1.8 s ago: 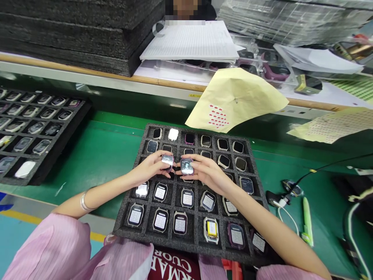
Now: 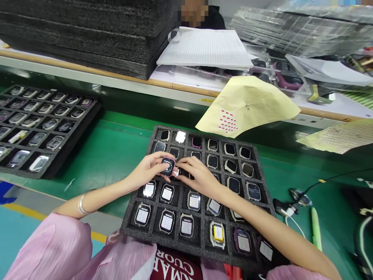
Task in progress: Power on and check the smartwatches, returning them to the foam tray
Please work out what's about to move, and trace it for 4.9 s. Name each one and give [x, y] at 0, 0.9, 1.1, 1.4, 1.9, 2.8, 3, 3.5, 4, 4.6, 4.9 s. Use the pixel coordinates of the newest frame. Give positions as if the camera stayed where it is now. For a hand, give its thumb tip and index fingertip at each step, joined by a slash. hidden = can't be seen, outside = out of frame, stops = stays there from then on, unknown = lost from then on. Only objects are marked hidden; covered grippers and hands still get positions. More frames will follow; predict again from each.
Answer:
purple smartwatch: [167, 166] [179, 168] [179, 166] [179, 168] [180, 172] [182, 172] [181, 172] [181, 169] [183, 167] [184, 169] [185, 170]
silver smartwatch: hidden [211, 168] [206, 169] [205, 175] [204, 180] [206, 182] [205, 179] [206, 179] [204, 176] [207, 175] [208, 176]
left hand: [172, 164]/[175, 157] [188, 176]/[188, 159] [188, 173]/[188, 157] [188, 174]/[188, 160] [187, 179]/[189, 167] [189, 179]/[192, 166] [187, 179]/[191, 167] [188, 178]/[193, 165] [189, 177]/[189, 160] [183, 172]/[188, 160] [186, 176]/[190, 162]
right hand: [179, 175]/[176, 167] [207, 170]/[200, 160] [211, 170]/[202, 155] [210, 176]/[199, 162] [207, 183]/[196, 166] [207, 187]/[197, 167] [205, 184]/[197, 167] [206, 185]/[198, 167] [208, 175]/[198, 164] [209, 178]/[202, 159] [209, 178]/[204, 159]

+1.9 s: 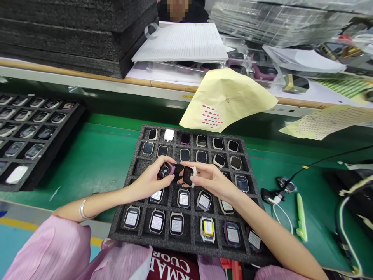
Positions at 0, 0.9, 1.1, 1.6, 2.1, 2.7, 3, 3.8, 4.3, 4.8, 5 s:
left hand: [172, 176]/[175, 164] [174, 177]/[177, 163] [173, 176]/[177, 164] [173, 176]/[178, 162] [174, 174]/[174, 157] [168, 170]/[173, 157] [171, 173]/[175, 159] [173, 176]/[176, 163] [173, 176]/[177, 164] [174, 177]/[179, 162] [172, 176]/[178, 165]
right hand: [191, 179]/[181, 162] [191, 183]/[181, 163] [189, 179]/[182, 163] [190, 181]/[183, 163] [192, 171]/[183, 160] [193, 174]/[187, 155] [194, 174]/[188, 154] [190, 184]/[184, 167] stops

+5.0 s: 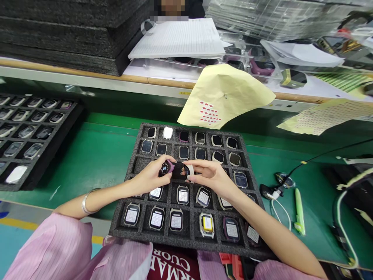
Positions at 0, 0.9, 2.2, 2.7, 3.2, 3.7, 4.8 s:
purple smartwatch: [166, 168] [167, 163] [169, 165] [168, 165] [156, 163] [172, 153] [175, 164]
silver smartwatch: [189, 173] [188, 169] [188, 170] [181, 171] stops
silver smartwatch: hidden hidden hidden hidden [198, 171] [198, 159] [200, 170]
left hand: [171, 173]/[176, 162] [173, 170]/[173, 156] [175, 166]/[176, 157] [173, 165]/[174, 157] [163, 171]/[164, 155] [180, 157]/[178, 143] [180, 171]/[186, 159]
right hand: [189, 178]/[183, 163] [191, 169]/[183, 157] [187, 184]/[182, 155] [183, 179]/[179, 165] [193, 172]/[194, 168] [203, 158]/[195, 145] [201, 175]/[195, 160]

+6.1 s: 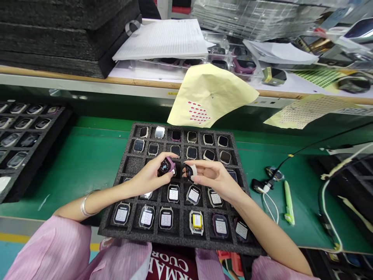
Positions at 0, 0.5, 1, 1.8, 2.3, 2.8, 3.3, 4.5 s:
silver smartwatch: hidden hidden hidden hidden hidden [210, 172] [207, 156] [196, 166]
left hand: [172, 173]/[178, 158] [171, 168]/[176, 155] [172, 171]/[179, 158] [177, 168]/[178, 161] [176, 172]/[177, 161] [176, 176]/[177, 159] [180, 169]/[181, 154] unknown
right hand: [192, 178]/[185, 162] [192, 168]/[185, 153] [191, 171]/[185, 155] [200, 161]/[185, 159] [186, 181]/[181, 161] [211, 173]/[211, 171] [207, 156]/[203, 152] [200, 168]/[194, 156]

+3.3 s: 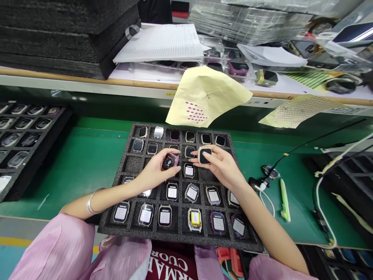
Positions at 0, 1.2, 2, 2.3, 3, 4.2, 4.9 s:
silver smartwatch: [205, 155] [194, 164] [193, 168] [193, 166] [193, 165] [197, 167] [210, 175]
right hand: [204, 154]/[200, 151] [198, 165]/[191, 154] [195, 168]/[190, 158] [195, 168]/[190, 157] [197, 164]/[190, 154] [196, 177]/[192, 153] [227, 173]/[227, 170]

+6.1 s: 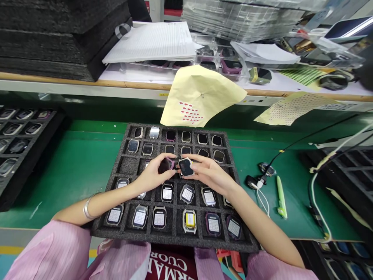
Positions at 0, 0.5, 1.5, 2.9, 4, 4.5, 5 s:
left hand: [175, 171]/[177, 157] [174, 175]/[179, 163] [172, 175]/[180, 159] [172, 172]/[178, 158] [174, 164]/[177, 160] [172, 173]/[178, 159] [174, 176]/[175, 165]
right hand: [191, 166]/[182, 155] [192, 175]/[185, 160] [192, 173]/[187, 158] [192, 176]/[186, 160] [195, 162]/[186, 154] [194, 166]/[188, 153] [192, 172]/[186, 156]

